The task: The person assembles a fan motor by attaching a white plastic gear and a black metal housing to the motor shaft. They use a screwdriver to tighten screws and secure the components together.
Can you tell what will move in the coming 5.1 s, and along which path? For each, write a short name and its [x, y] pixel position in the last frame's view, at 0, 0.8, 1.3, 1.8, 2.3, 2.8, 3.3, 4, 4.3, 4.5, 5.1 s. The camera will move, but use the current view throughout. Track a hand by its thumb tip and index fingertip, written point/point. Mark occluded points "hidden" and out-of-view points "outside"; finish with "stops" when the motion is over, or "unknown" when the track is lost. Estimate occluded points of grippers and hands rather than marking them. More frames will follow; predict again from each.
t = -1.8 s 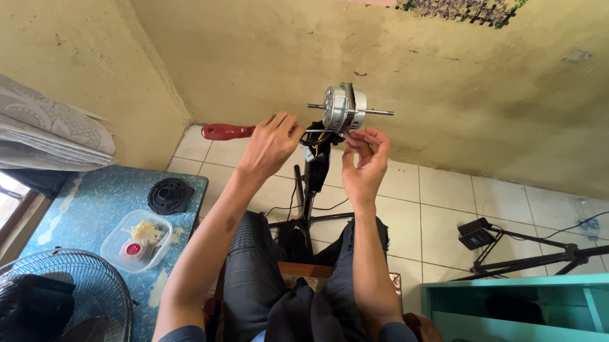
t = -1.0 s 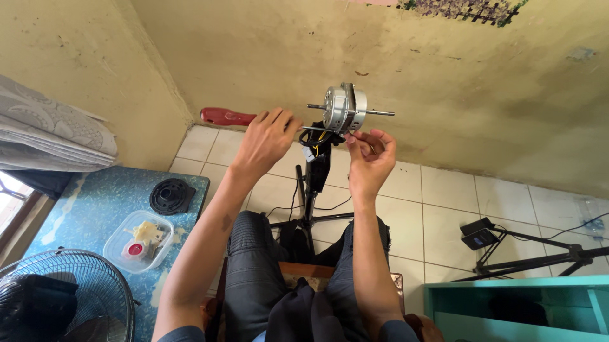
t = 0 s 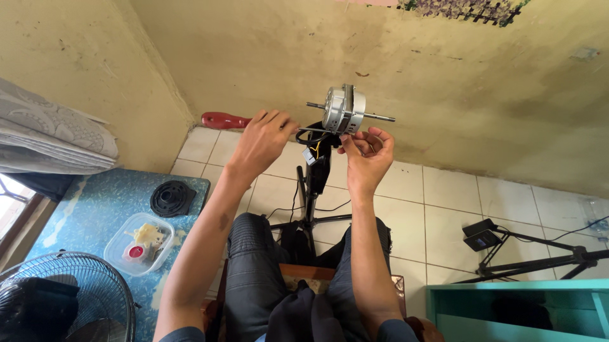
red-handled screwdriver: [255, 124] [256, 122] [257, 122] [252, 148] [331, 179] [395, 202] [422, 210] [347, 199] [267, 194] [213, 212] [186, 207]
left hand: [293, 133]/[294, 127] [294, 133]/[289, 130] [284, 135]/[296, 124] [286, 146]/[294, 133] [338, 180]/[331, 171] [405, 214]/[409, 212] [418, 222]/[428, 219] [311, 193]/[308, 188] [223, 226]/[211, 202] [167, 247]/[162, 237] [157, 239]/[132, 231]
right hand: [346, 136]/[368, 130] [346, 137]/[366, 129] [346, 137]/[370, 126] [359, 139]/[373, 133] [316, 204]/[314, 190] [378, 214]/[378, 217] [398, 220]/[397, 225] [328, 207]/[328, 213] [253, 209]/[255, 210] [208, 229]/[215, 225] [168, 219]/[175, 210]

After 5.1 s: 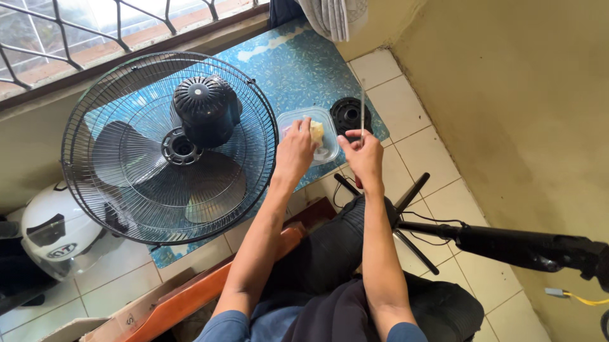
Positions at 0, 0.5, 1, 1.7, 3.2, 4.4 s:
red-handled screwdriver: [362, 144] [361, 141] [404, 169] [559, 288] outside outside
white plastic gearbox: [315, 132] [318, 117] [369, 139] [540, 248] outside outside
left hand: [316, 144]/[307, 118] [315, 125]/[306, 111] [353, 143]/[361, 134] [529, 257]/[548, 243] outside outside
right hand: [340, 138]/[348, 135] [341, 133]/[346, 129] [376, 155]/[383, 140] [534, 263]/[566, 244] outside outside

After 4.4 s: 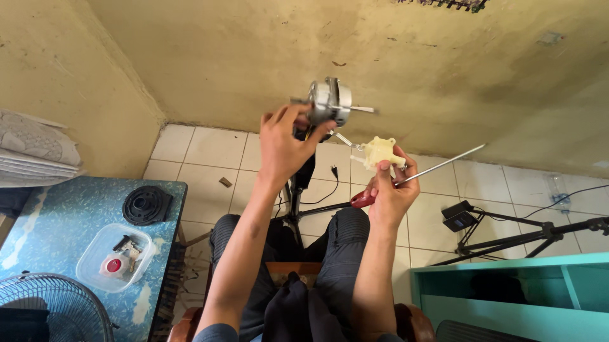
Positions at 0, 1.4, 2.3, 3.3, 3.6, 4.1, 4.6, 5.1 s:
red-handled screwdriver: [407, 180] [403, 175] [404, 174] [402, 174] [400, 173] [408, 182] [403, 172] [396, 165]
silver fan motor: [329, 103] [343, 112] [341, 111] stops
white plastic gearbox: [380, 154] [378, 152] [378, 154] [382, 167] [374, 159] [374, 151] [382, 140] [375, 137]
left hand: [329, 129]/[309, 113] [340, 144]/[313, 63] [337, 139]/[331, 68] [365, 178]/[364, 142] [358, 169]/[363, 144] [360, 162]/[362, 145] [346, 136]/[344, 89] [352, 142]/[346, 90]
right hand: [383, 160]/[393, 149] [382, 157]/[392, 141] [380, 159]/[390, 143] [405, 171]/[389, 151] [391, 163]/[380, 145] [372, 171]/[384, 152] [400, 151]/[387, 151] [391, 149]/[381, 149]

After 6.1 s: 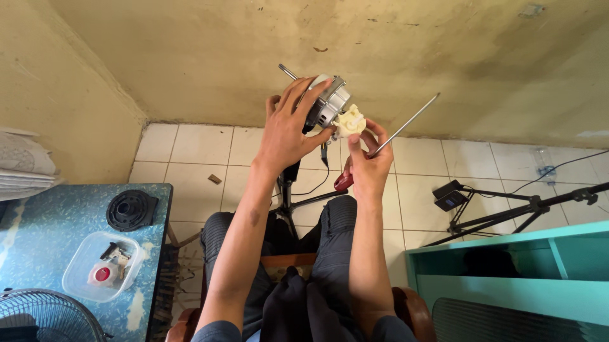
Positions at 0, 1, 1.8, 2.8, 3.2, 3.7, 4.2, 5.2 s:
red-handled screwdriver: [379, 149] [373, 146] [365, 149] [350, 150] [351, 147] [350, 151] [356, 152] [371, 137]
white plastic gearbox: [350, 122] [343, 120] [336, 125] [324, 125] [322, 125] [326, 125] [328, 122] [338, 116]
left hand: [332, 132]/[326, 82] [318, 126]/[326, 79] [325, 115]/[329, 77] [311, 113]/[323, 79] [304, 104]/[323, 78] [308, 104]/[323, 79] [313, 110]/[323, 78] [326, 111]/[326, 70]
right hand: [352, 135]/[363, 124] [334, 136]/[358, 113] [326, 141]/[348, 119] [311, 140]/[340, 121] [312, 138]/[337, 121] [314, 140]/[343, 119] [316, 138]/[344, 117] [330, 131]/[350, 105]

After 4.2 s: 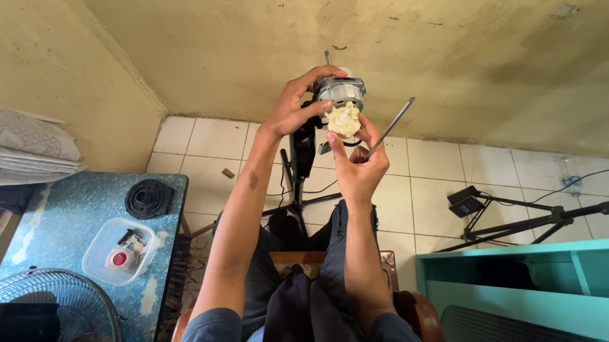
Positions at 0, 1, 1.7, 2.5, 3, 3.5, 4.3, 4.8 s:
red-handled screwdriver: [371, 151] [387, 137] [391, 128] [387, 124] [385, 124] [384, 125] [394, 128] [392, 129]
white plastic gearbox: [344, 120] [354, 114] [368, 111] [361, 113] [360, 112] [358, 115] [365, 117] [364, 117]
small gray capacitor with yellow wires: [324, 147] [324, 147] [341, 145] [351, 152] [341, 153] [334, 156] [352, 157] [349, 154]
left hand: [330, 107]/[340, 75] [342, 108]/[344, 68] [341, 139]/[333, 121] [347, 128]/[349, 118] [337, 130]/[349, 123] [341, 135]/[351, 128] [356, 136]/[359, 122] [353, 137]/[354, 122]
right hand: [331, 135]/[360, 115] [345, 129]/[367, 104] [365, 126]/[381, 97] [361, 127]/[371, 102] [360, 125]/[368, 100] [359, 125]/[364, 102] [368, 129]/[375, 108] [367, 127]/[374, 110]

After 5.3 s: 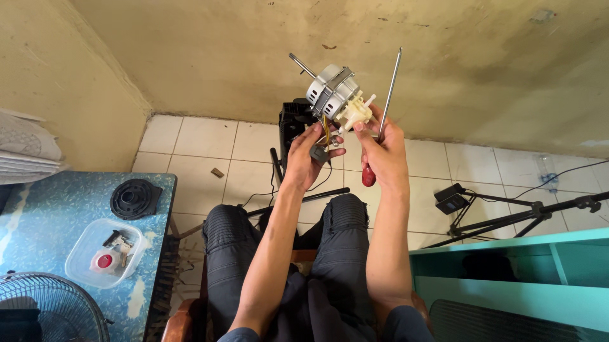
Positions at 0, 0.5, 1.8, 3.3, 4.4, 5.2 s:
red-handled screwdriver: [383, 124] [379, 125] [383, 127] [381, 130] [347, 163] [363, 154]
white plastic gearbox: [357, 112] [353, 111] [352, 108] [346, 111] [342, 109] [337, 110]
small gray capacitor with yellow wires: [320, 153] [313, 152] [318, 135] [323, 154] [318, 152] [340, 150]
left hand: [318, 130]/[329, 121] [318, 138]/[322, 131] [320, 150]/[317, 119] [323, 131]/[316, 117] [349, 123]/[344, 70] [347, 125]/[339, 72]
right hand: [357, 123]/[366, 103] [352, 123]/[362, 102] [345, 126]/[363, 100] [343, 125]/[357, 107] [316, 155]/[328, 141] [344, 144]/[342, 145]

